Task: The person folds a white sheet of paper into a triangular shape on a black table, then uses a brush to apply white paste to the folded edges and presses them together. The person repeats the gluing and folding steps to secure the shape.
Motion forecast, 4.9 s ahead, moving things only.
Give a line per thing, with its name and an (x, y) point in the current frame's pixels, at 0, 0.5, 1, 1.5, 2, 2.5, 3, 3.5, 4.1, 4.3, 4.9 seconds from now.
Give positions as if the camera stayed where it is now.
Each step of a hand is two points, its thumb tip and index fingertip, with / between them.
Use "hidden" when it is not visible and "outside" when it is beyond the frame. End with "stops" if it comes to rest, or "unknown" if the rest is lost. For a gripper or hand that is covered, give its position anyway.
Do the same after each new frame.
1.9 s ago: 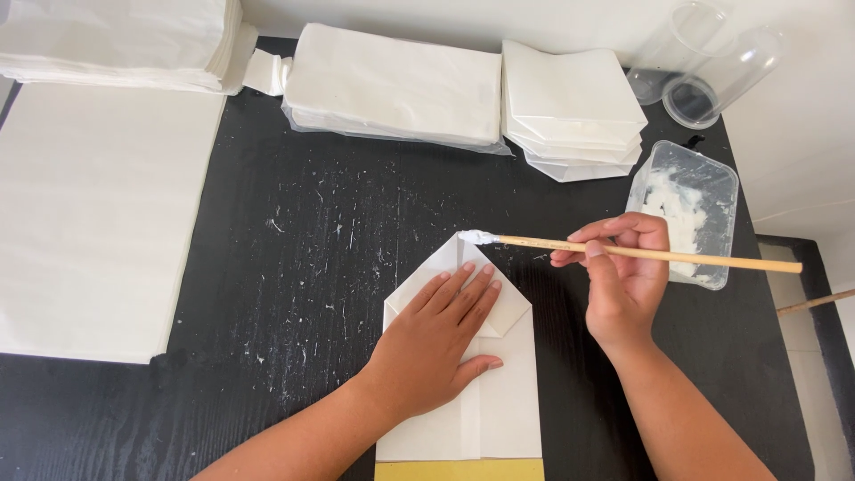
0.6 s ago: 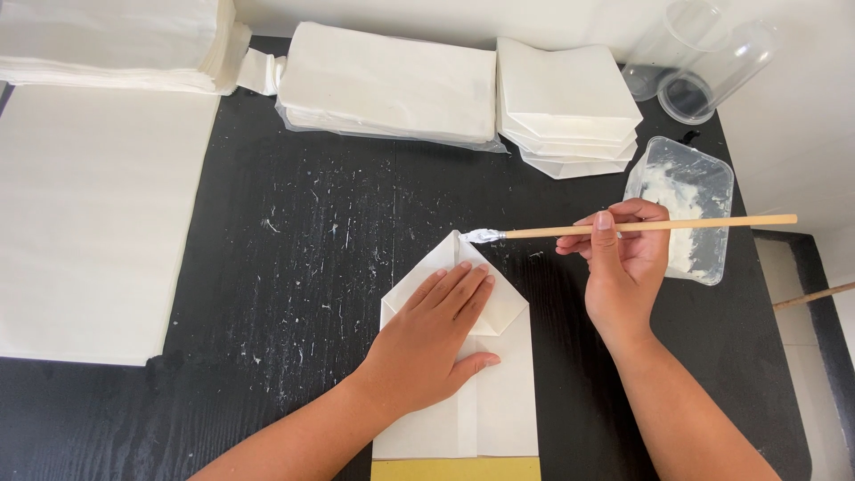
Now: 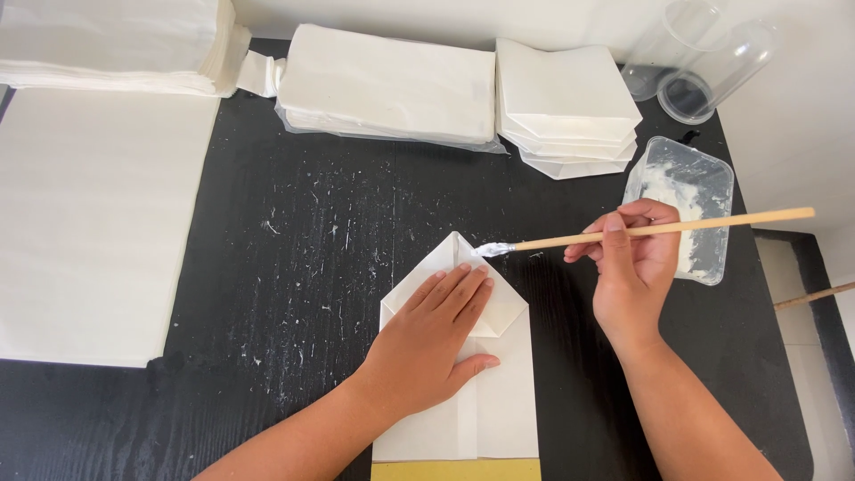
long wooden glue brush: (645, 231) (645, 232) (612, 230) (618, 229) (630, 229) (642, 231) (642, 231) (626, 235) (625, 235) (632, 236) (648, 239)
folded white paper bag: (457, 357) (453, 359) (442, 365) stops
left hand: (496, 361)/(491, 283) (491, 366)/(487, 288) (473, 376)/(476, 294) (474, 375)/(476, 293) (474, 377)/(476, 294) (477, 376)/(475, 296) (475, 376)/(475, 299) stops
right hand: (614, 218)/(623, 214) (616, 218)/(628, 214) (590, 220)/(598, 213) (592, 220)/(599, 212) (599, 222)/(606, 215) (611, 222)/(621, 215) (618, 223)/(630, 212) (605, 242)/(610, 211) (611, 244)/(614, 216) (613, 245)/(618, 217) (618, 244)/(628, 221)

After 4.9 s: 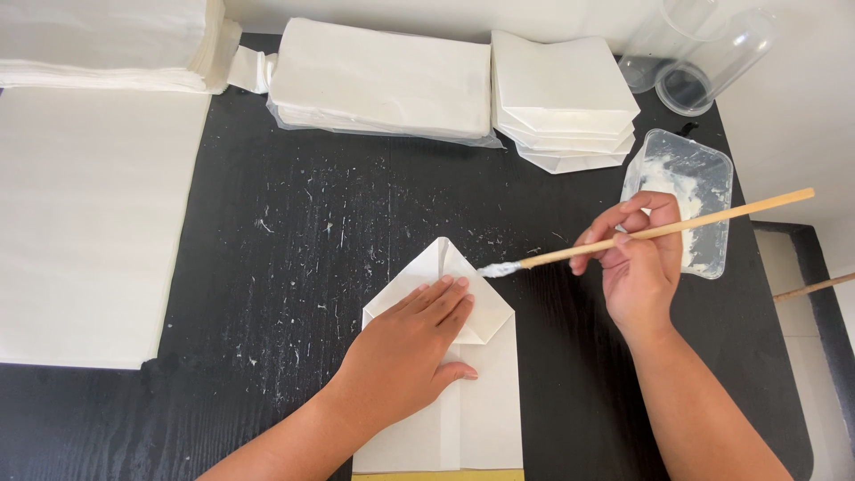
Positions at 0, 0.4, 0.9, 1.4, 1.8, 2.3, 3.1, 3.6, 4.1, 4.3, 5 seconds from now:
long wooden glue brush: (647, 232) (650, 234) (616, 225) (616, 223) (622, 224) (638, 226) (773, 178) (758, 171) (759, 178) stops
left hand: (474, 374)/(468, 301) (474, 374)/(468, 301) (473, 374)/(467, 300) (474, 373)/(468, 299) (474, 372)/(469, 301) (474, 373)/(469, 300) (471, 369)/(469, 296) (475, 340)/(481, 299) (445, 320)/(422, 243) (439, 322)/(421, 253) (435, 305)/(430, 252)
right hand: (616, 238)/(625, 214) (615, 239)/(626, 216) (599, 215)/(607, 213) (599, 210)/(606, 212) (598, 213)/(606, 212) (603, 218)/(613, 213) (758, 171)/(758, 165) (747, 167)/(766, 160) (498, 322)/(506, 238) (444, 319)/(463, 242) (428, 297)/(441, 247)

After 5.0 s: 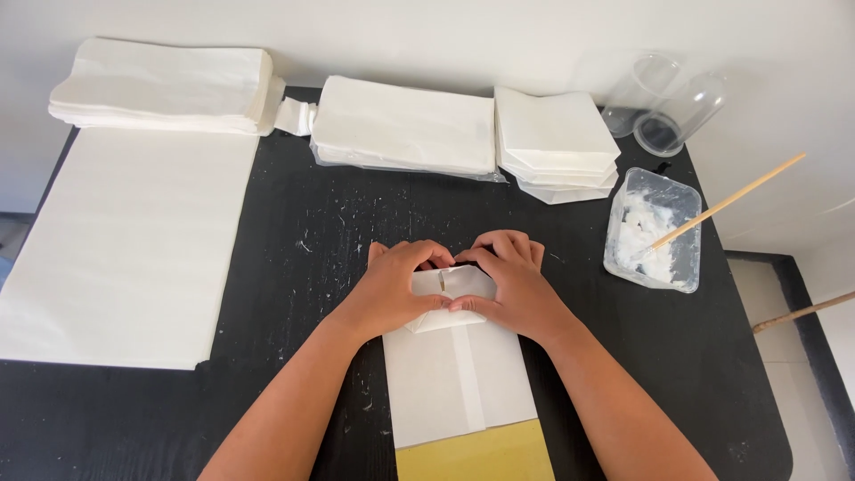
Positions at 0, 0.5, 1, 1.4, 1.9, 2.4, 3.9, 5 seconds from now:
folded white paper bag: (456, 353) (456, 347) (454, 348) (455, 350) (455, 351) (455, 351) (456, 329) (457, 325)
yellow and brown cardboard template: (472, 454) (473, 452) (472, 449) (472, 449) (472, 449) (470, 445) (468, 427) (472, 423)
left hand: (457, 309)/(451, 265) (447, 305)/(448, 253) (449, 306)/(449, 255) (445, 338)/(446, 289) (439, 331)/(439, 307) (432, 327)/(421, 281) (428, 308)/(420, 268) (436, 307)/(442, 278)
right hand: (448, 304)/(457, 263) (456, 276)/(451, 255) (453, 280)/(455, 251) (466, 312)/(456, 286) (461, 322)/(456, 302) (461, 330)/(458, 283) (469, 303)/(471, 262) (463, 302)/(458, 272)

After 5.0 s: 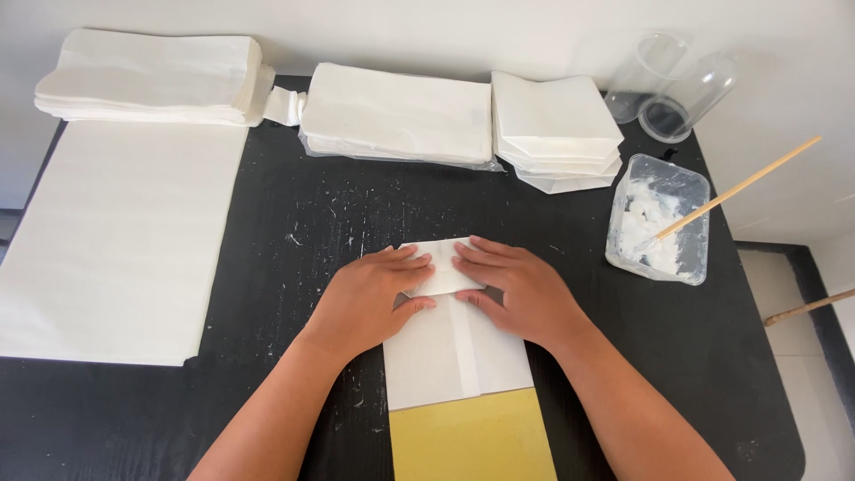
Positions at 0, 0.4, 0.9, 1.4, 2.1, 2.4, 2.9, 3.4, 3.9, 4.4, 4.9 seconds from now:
folded white paper bag: (454, 321) (454, 318) (453, 318) (452, 318) (452, 319) (452, 319) (451, 319) (452, 320) (453, 318) (453, 323) (458, 357)
yellow and brown cardboard template: (466, 422) (466, 421) (465, 421) (465, 421) (465, 421) (465, 421) (465, 421) (465, 421) (465, 421) (463, 427) (459, 464)
left hand: (430, 303)/(436, 272) (428, 303)/(431, 277) (422, 297)/(430, 271) (420, 299)/(424, 270) (420, 300)/(411, 258) (424, 300)/(419, 271) (424, 294)/(407, 251) (437, 313)/(431, 267) (439, 315)/(436, 272) (422, 303)/(418, 240) (434, 280)/(428, 249)
right hand: (458, 296)/(453, 266) (459, 297)/(457, 271) (459, 292)/(457, 262) (463, 293)/(467, 268) (464, 296)/(465, 251) (466, 296)/(460, 266) (473, 283)/(475, 245) (458, 298)/(454, 261) (455, 299)/(453, 269) (461, 304)/(461, 236) (468, 288)/(469, 242)

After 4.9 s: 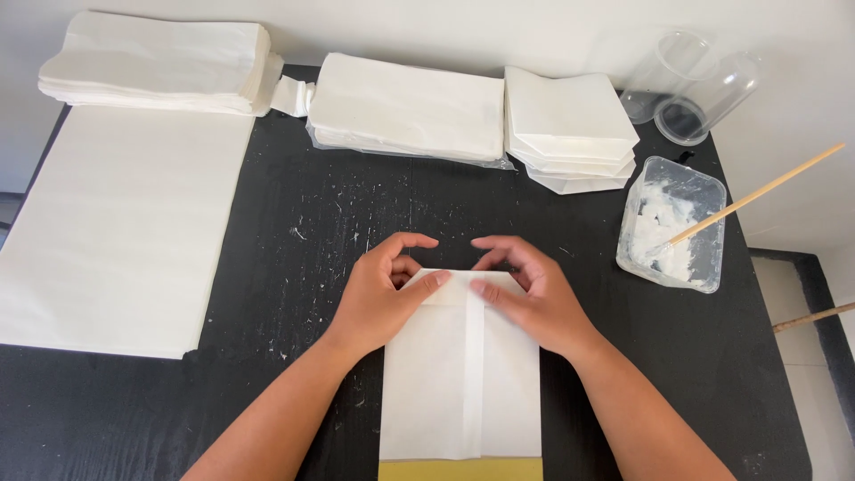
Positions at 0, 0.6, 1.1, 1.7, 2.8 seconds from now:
folded white paper bag: (462, 361) (598, 203) (546, 199) (709, 180) (584, 93)
yellow and brown cardboard template: (461, 470) (447, 220) (390, 203) (341, 180) (281, 85)
left hand: (440, 281)/(434, 248) (215, 222)/(364, 203) (289, 207)/(294, 196) (180, 196)/(167, 156) (180, 166)/(183, 165)
right hand: (475, 290)/(477, 243) (714, 209)/(714, 198) (655, 213)/(640, 227) (808, 209)/(792, 214) (566, 139)/(621, 120)

